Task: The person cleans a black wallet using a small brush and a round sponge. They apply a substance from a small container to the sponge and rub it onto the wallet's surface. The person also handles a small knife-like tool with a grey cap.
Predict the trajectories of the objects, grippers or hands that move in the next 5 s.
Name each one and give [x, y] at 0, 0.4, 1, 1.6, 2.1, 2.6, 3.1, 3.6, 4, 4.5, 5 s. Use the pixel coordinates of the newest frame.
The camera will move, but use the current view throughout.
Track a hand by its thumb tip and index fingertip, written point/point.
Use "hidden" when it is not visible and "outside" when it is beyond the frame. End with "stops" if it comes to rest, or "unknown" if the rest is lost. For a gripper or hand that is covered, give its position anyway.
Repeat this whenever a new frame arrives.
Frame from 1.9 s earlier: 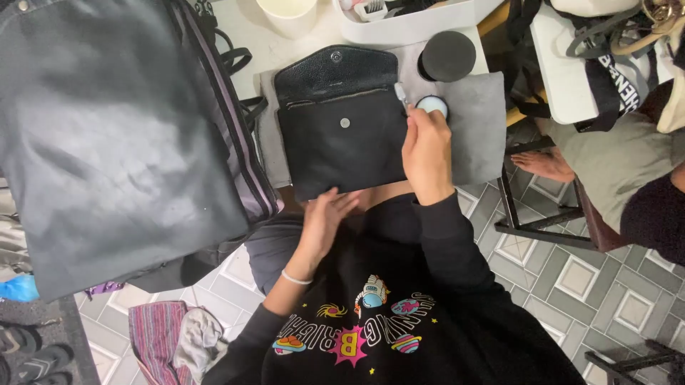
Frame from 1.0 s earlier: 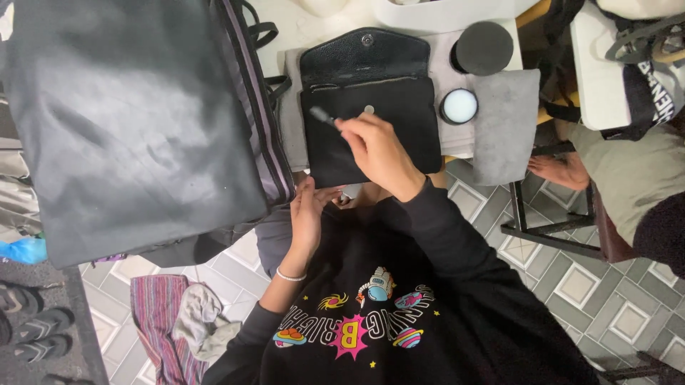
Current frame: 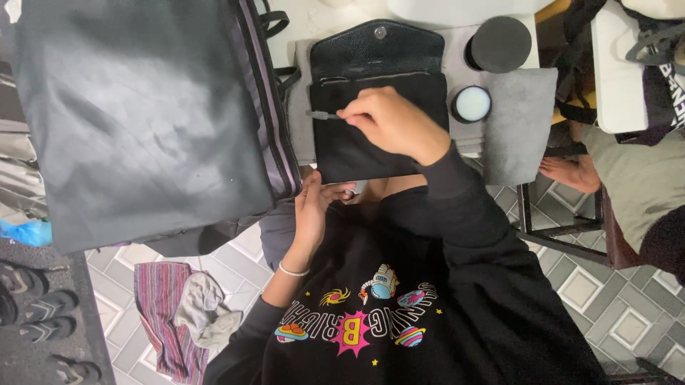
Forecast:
small clear toothbrush: [337, 115] [339, 135] [347, 123] [343, 141] [359, 132] [373, 131] [394, 138] [403, 164] [441, 170] [437, 165] [370, 170]
left hand: [314, 176]/[326, 179] [315, 176]/[325, 179] [313, 174]/[322, 179] [305, 173]/[332, 165] [314, 174]/[334, 171] [322, 177]/[327, 189] [333, 176]/[337, 190] [347, 172]/[378, 171] [372, 168]/[411, 171] [341, 167]/[391, 161] [315, 177]/[356, 164]
right hand: [353, 117]/[347, 124] [355, 131]/[348, 139] [359, 124]/[355, 128] [354, 142]/[349, 142] [368, 136]/[362, 137] [385, 132]/[375, 134] [405, 140]/[396, 139] [410, 173]/[402, 171] [448, 182]/[444, 174] [443, 177]/[440, 172] [378, 183]/[373, 179]

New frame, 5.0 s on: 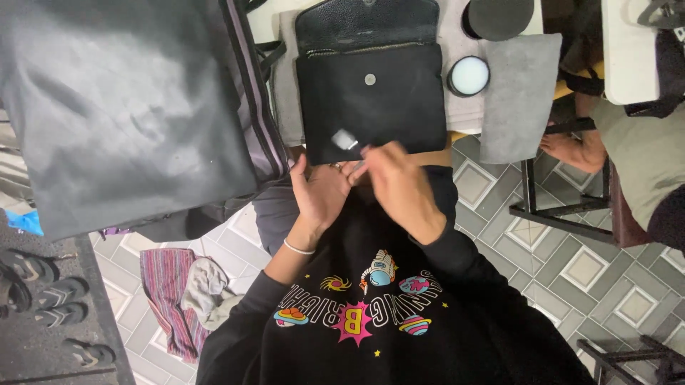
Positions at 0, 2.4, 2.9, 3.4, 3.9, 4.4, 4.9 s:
small clear toothbrush: [361, 150] [439, 65] stops
black flap wallet: [370, 82] [359, 92] [361, 91] [358, 81] [364, 84] stops
left hand: [305, 158]/[349, 144] [306, 158]/[348, 165] [303, 151]/[352, 162] [309, 151]/[353, 160] [306, 145]/[360, 152] [306, 143]/[350, 137] [310, 153]/[358, 161]

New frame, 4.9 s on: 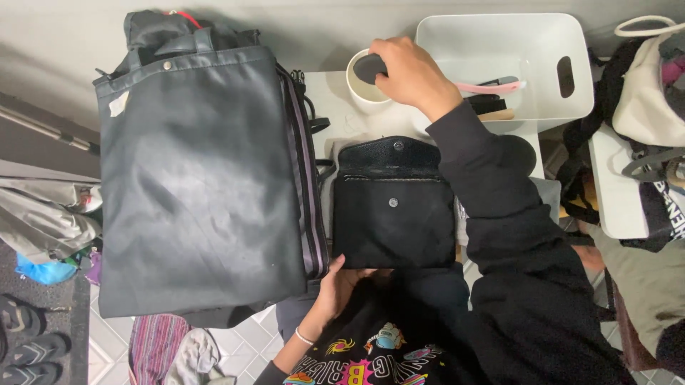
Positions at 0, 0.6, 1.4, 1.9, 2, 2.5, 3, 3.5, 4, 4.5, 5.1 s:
round black sponge: [370, 70] [369, 74] [408, 124] [397, 203] [398, 216] [369, 215] [364, 240] [362, 264] [368, 265] [363, 257] [361, 270]
black flap wallet: [393, 204] [393, 207] [392, 215] [390, 224] [390, 226] [394, 232] [394, 223] [391, 220] [397, 218] [405, 215] [409, 218]
left hand: [343, 256]/[384, 266] [350, 261]/[379, 264] [351, 261]/[384, 256] [338, 253]/[367, 235] [338, 253]/[368, 234] [321, 260]/[356, 226] [325, 256]/[356, 222] [320, 253]/[359, 224] [315, 257]/[357, 219] [324, 255]/[358, 229] [329, 256]/[358, 248]
right hand: [387, 75]/[379, 69] [371, 78]/[371, 68] [405, 126]/[411, 96] [396, 209]/[394, 196] [396, 220]/[396, 211] [375, 217]/[358, 208] [377, 240]/[354, 231] [374, 262]/[348, 254] [384, 262]/[356, 258] [387, 262]/[359, 253] [388, 275]/[359, 268]

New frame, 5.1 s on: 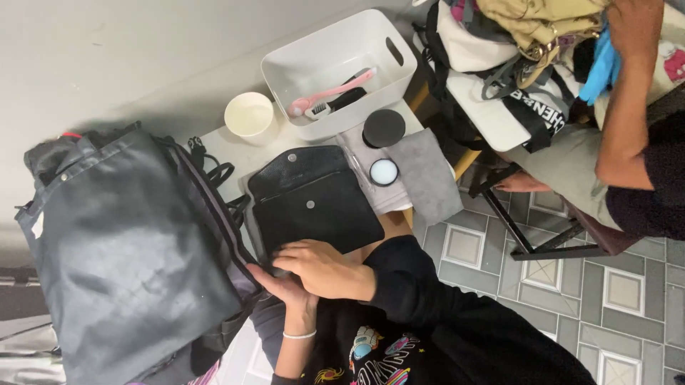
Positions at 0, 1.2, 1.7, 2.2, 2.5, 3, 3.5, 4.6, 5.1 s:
round black sponge: [281, 263] [272, 235] [289, 229] [292, 247] [273, 222] [279, 202] [296, 254] [265, 248] [284, 235]
black flap wallet: [310, 205] [312, 206] [312, 203] [305, 203] [301, 208] [294, 207] [299, 210] [302, 209] [297, 217]
left hand: [254, 265]/[279, 248] [249, 267]/[279, 232] [255, 261]/[284, 234] [250, 267]/[281, 237] [240, 266]/[273, 224] [233, 265]/[268, 223] [244, 267]/[277, 227] [247, 269]/[275, 230] [237, 267]/[273, 227]
right hand: [307, 257]/[279, 263] [295, 239]/[265, 228] [311, 233]/[285, 226] [312, 254]/[287, 249] [289, 230]/[267, 223] [298, 202]/[270, 198] [311, 250]/[286, 251] [278, 246]/[255, 252] [298, 235]/[272, 231]

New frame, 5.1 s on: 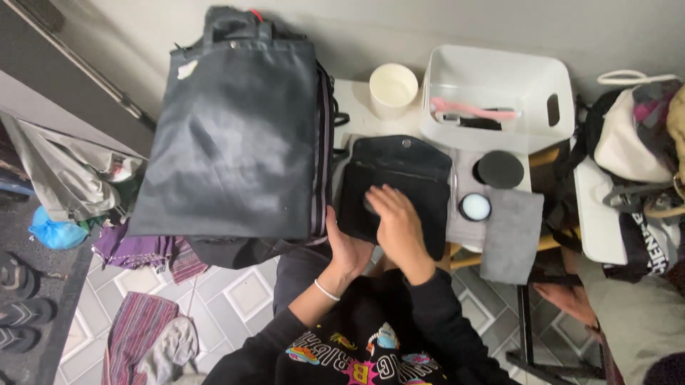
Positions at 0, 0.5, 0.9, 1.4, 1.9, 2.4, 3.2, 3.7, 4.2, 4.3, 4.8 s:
round black sponge: [374, 203] [388, 213] [379, 215] [390, 217] [412, 209] [407, 253] [426, 231] [442, 237] [444, 248] [443, 247] [435, 247]
left hand: [325, 204]/[367, 191] [328, 200]/[363, 190] [358, 218]/[393, 224] [365, 218]/[406, 223] [365, 212]/[413, 217] [362, 213]/[402, 221] [362, 209]/[410, 212] [368, 210]/[415, 214] [371, 213]/[417, 217] [369, 214]/[416, 218] [387, 224]/[423, 224]
right hand: [385, 211]/[366, 194] [403, 226]/[380, 207] [393, 224]/[373, 209] [401, 228]/[382, 211] [426, 223]/[406, 201] [428, 258]/[399, 241] [440, 244]/[421, 222] [456, 251]/[438, 227] [458, 261]/[441, 237] [453, 260]/[439, 236] [445, 260]/[430, 237]

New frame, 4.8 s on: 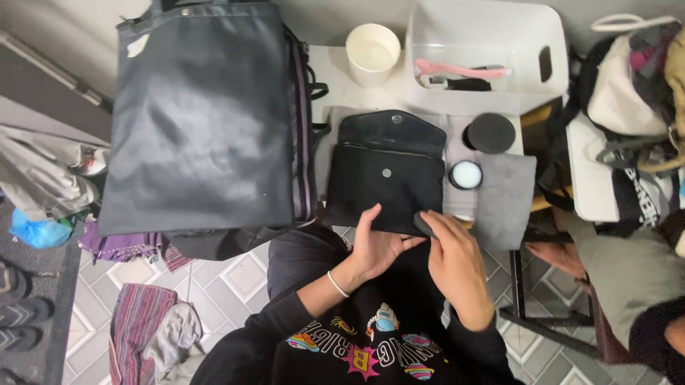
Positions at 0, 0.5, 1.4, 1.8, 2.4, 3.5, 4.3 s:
round black sponge: [426, 224] [425, 228] [438, 235] [439, 228] [438, 220] [427, 222] [437, 220]
left hand: [376, 203]/[413, 199] [391, 211]/[425, 214] [398, 210]/[429, 217] [395, 211]/[427, 214] [395, 212]/[424, 211] [394, 210]/[428, 216] [393, 210]/[428, 216]
right hand: [437, 235]/[421, 213] [438, 243]/[419, 221] [447, 244]/[432, 222] [451, 239]/[437, 216] [447, 229]/[438, 211] [441, 235]/[424, 214] [445, 231]/[435, 211]

